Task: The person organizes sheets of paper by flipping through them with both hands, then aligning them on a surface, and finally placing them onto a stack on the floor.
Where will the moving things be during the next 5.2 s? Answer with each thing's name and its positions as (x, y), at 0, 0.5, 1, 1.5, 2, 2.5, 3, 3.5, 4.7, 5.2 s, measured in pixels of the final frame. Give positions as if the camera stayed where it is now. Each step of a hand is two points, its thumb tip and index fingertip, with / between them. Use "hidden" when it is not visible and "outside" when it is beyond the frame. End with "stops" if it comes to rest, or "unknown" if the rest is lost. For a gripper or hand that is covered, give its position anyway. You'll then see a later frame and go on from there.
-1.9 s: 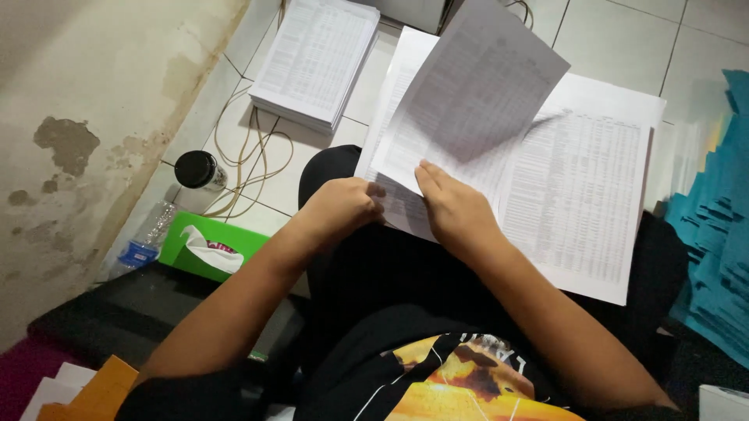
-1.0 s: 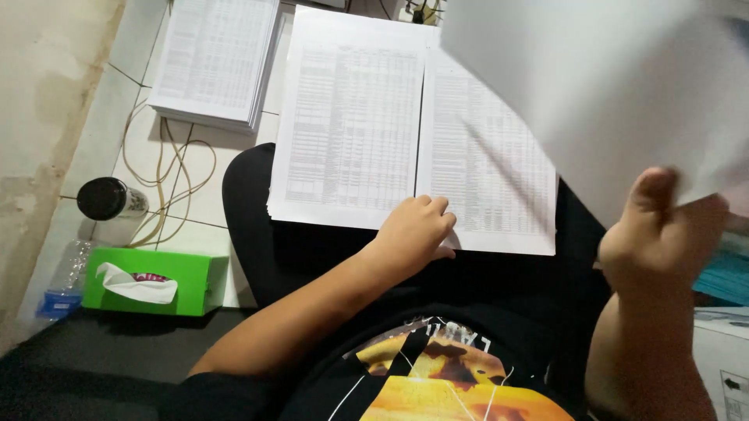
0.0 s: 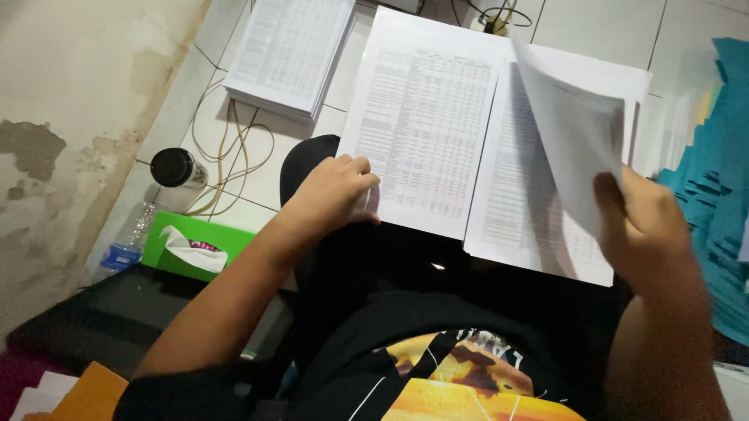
sheaf of printed paper sheets: (573, 146) (418, 116) (424, 118) (537, 90) (578, 151) (570, 156) (565, 160) (568, 159) (660, 101) (562, 167)
left hand: (377, 223)/(373, 186) (361, 208)/(355, 211) (358, 193)/(359, 202) (495, 230)/(499, 216) (496, 259)/(497, 238) (489, 270)/(491, 261) (497, 269)/(492, 251) (498, 238)/(502, 228) (491, 263)/(491, 238) (481, 252)/(481, 257)
right hand: (587, 180)/(593, 209) (406, 201)/(396, 176) (403, 206)/(397, 177) (599, 125)/(583, 141) (560, 239)/(541, 212) (568, 253)/(538, 220) (554, 256)/(533, 227) (558, 259)/(534, 223) (740, 151)/outside (556, 264)/(533, 231)

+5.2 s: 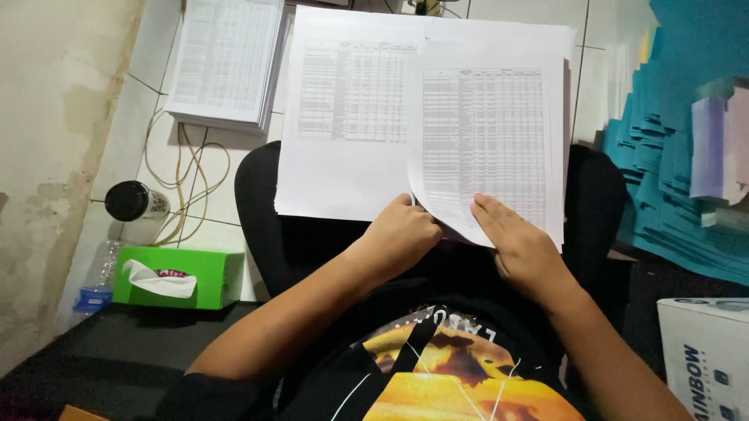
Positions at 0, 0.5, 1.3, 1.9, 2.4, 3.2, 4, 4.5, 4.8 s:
sheaf of printed paper sheets: (489, 138) (488, 136) (366, 78) (399, 91) (507, 108) (363, 72) (406, 86) (506, 121) (493, 132)
left hand: (429, 234)/(430, 239) (447, 229)/(450, 224) (320, 218)/(309, 200) (371, 166)/(373, 152) (440, 230)/(441, 222) (320, 210)/(314, 197) (387, 176)/(392, 160) (447, 225)/(441, 223) (453, 226)/(443, 231)
right hand: (500, 234)/(473, 205) (487, 232)/(475, 203) (365, 167)/(361, 156) (432, 119)/(431, 137) (502, 203)/(483, 179) (390, 148)/(373, 127) (433, 107)/(433, 133) (520, 199)/(493, 172) (484, 230)/(472, 197)

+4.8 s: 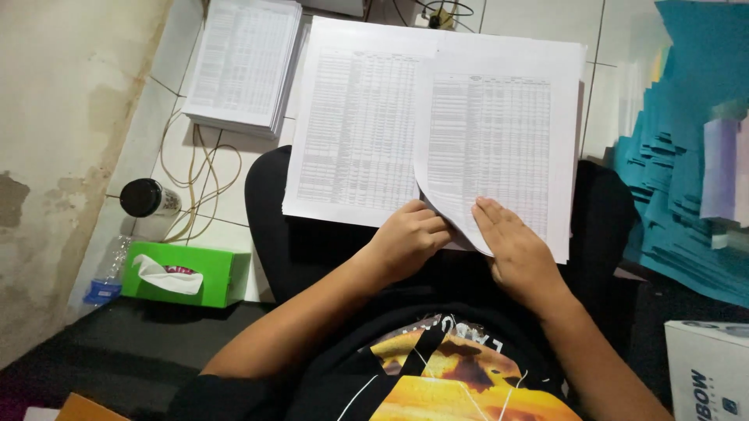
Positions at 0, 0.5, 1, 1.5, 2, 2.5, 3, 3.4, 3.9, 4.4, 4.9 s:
sheaf of printed paper sheets: (497, 146) (381, 89) (357, 122) (557, 103) (508, 142) (369, 76) (362, 113) (547, 61) (504, 139) (503, 144) (440, 67)
left hand: (454, 236)/(445, 241) (328, 226)/(329, 194) (322, 186)/(325, 183) (455, 254)/(447, 226) (455, 228)/(456, 229) (330, 220)/(324, 193) (321, 198)/(317, 197) (455, 222)/(444, 210) (441, 242)/(440, 240) (445, 238)/(445, 240) (334, 219)/(322, 192)
right hand: (486, 242)/(475, 209) (410, 155)/(399, 127) (365, 197)/(349, 167) (603, 164)/(608, 143) (493, 235)/(488, 202) (377, 161)/(373, 140) (346, 207)/(344, 170) (602, 95)/(614, 80) (493, 233)/(485, 206) (494, 248)/(482, 212) (463, 160)/(463, 133)

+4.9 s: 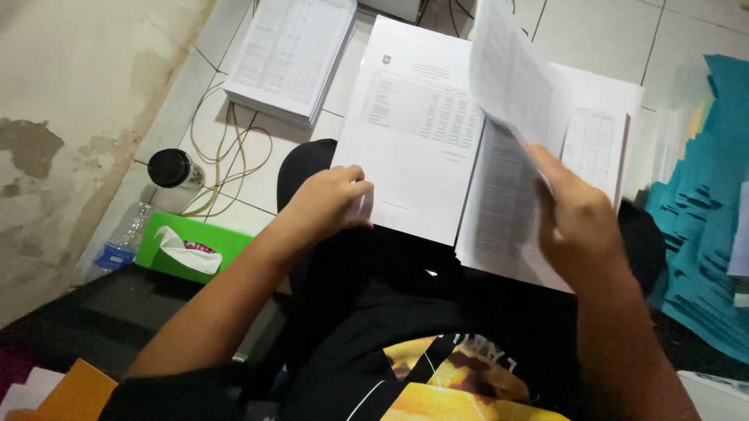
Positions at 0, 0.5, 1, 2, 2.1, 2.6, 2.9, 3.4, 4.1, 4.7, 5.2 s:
sheaf of printed paper sheets: (521, 94) (428, 128) (457, 117) (558, 159) (542, 113) (420, 128) (465, 111) (577, 178) (497, 84) (430, 130) (679, 136)
left hand: (372, 224)/(365, 195) (368, 204)/(362, 206) (461, 178)/(478, 166) (441, 217)/(444, 196) (379, 217)/(383, 187) (373, 210)/(366, 210) (438, 187)/(453, 171) (489, 261)/(491, 251) (363, 223)/(363, 195) (364, 183)/(366, 185) (493, 278)/(489, 252)
right hand: (528, 188)/(530, 161) (389, 214)/(400, 180) (484, 159)/(466, 158) (570, 243)/(548, 217) (567, 190)/(556, 159) (387, 217)/(390, 185) (488, 152)/(482, 155) (548, 256)/(537, 229) (500, 166)/(490, 132) (397, 202)/(400, 175) (693, 202)/(691, 182)

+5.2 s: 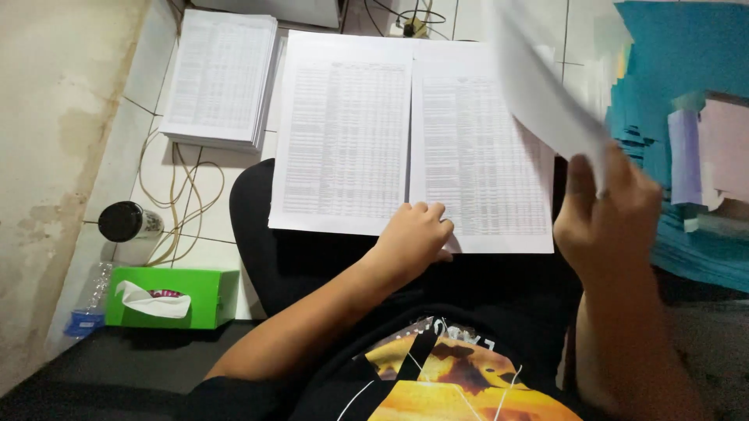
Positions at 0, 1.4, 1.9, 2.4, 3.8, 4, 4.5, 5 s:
sheaf of printed paper sheets: (548, 94) (337, 125) (583, 153) (491, 142) (492, 130) (489, 123) (350, 109) (393, 93)
left hand: (448, 259)/(439, 235) (301, 204)/(299, 206) (447, 235)/(451, 229) (451, 227)/(463, 208) (456, 216)/(453, 217) (395, 197)/(395, 183) (308, 218)/(298, 215) (360, 173)/(358, 152)
right hand: (571, 152)/(572, 133) (333, 214)/(330, 186) (598, 233)/(592, 198) (514, 237)/(483, 195) (491, 223)/(472, 188) (506, 208)/(478, 184) (356, 194)/(339, 169) (433, 141)/(429, 132)

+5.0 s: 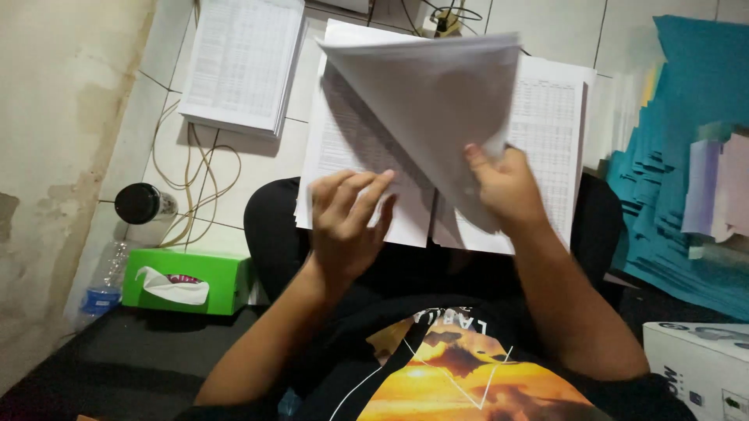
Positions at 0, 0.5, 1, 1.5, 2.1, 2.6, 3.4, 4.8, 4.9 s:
sheaf of printed paper sheets: (439, 117) (545, 158) (530, 151) (404, 115) (382, 132) (383, 130) (424, 136) (538, 191) (554, 187)
left hand: (404, 200)/(407, 182) (471, 247)/(468, 239) (479, 239)/(477, 236) (342, 238)/(338, 220) (344, 236)/(318, 224) (338, 232)/(318, 227) (312, 142)/(240, 110) (401, 179)/(409, 169) (407, 180)/(416, 168)
right hand: (475, 169)/(471, 159) (520, 229)/(515, 207) (526, 241)/(500, 209) (408, 199)/(388, 168) (380, 219)/(369, 201) (382, 220)/(370, 199) (491, 186)/(485, 179) (615, 207)/(683, 194) (629, 209)/(743, 199)

